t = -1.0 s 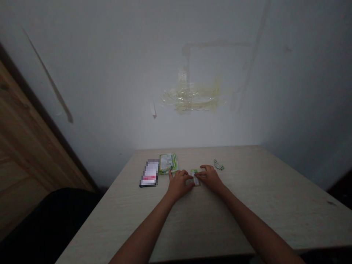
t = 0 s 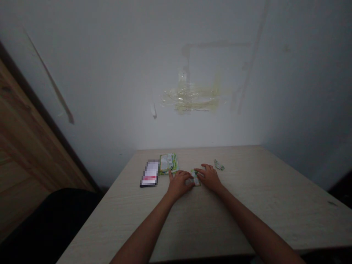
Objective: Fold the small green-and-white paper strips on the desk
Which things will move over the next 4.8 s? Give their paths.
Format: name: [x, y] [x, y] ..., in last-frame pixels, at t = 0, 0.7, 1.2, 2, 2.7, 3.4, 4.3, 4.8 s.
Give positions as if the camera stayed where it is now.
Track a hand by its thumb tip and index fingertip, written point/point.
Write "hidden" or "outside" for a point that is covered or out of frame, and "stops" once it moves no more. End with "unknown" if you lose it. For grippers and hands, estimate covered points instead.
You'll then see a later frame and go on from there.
right hand: [198, 174]/[196, 169] [197, 177]/[197, 173] [197, 182]/[196, 173] [199, 182]/[197, 177] [199, 177]/[196, 171] [199, 179]/[198, 173] [200, 180]/[200, 174] [201, 178]/[200, 176]

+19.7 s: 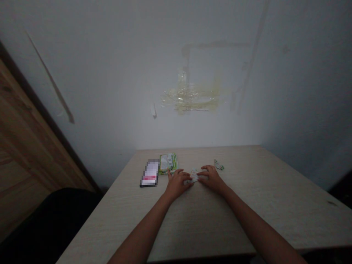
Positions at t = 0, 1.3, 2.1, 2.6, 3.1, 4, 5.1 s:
right hand: [199, 179]/[198, 175] [197, 182]/[194, 183] [194, 181]/[194, 181] [195, 181]/[194, 181] [199, 180]/[195, 180] [202, 177]/[195, 176] [202, 178]/[196, 177]

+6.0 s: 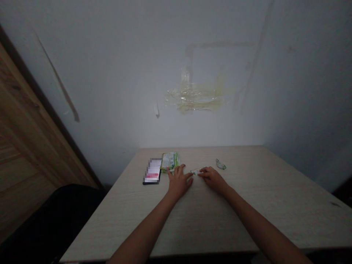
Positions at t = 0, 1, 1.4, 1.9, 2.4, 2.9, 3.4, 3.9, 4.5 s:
right hand: [203, 177]/[197, 176] [202, 177]/[197, 175] [203, 177]/[197, 176] [203, 176]/[197, 176] [203, 177]/[197, 176] [203, 176]/[197, 175] [204, 175]/[199, 173] [207, 174]/[202, 170] [205, 177]/[199, 175]

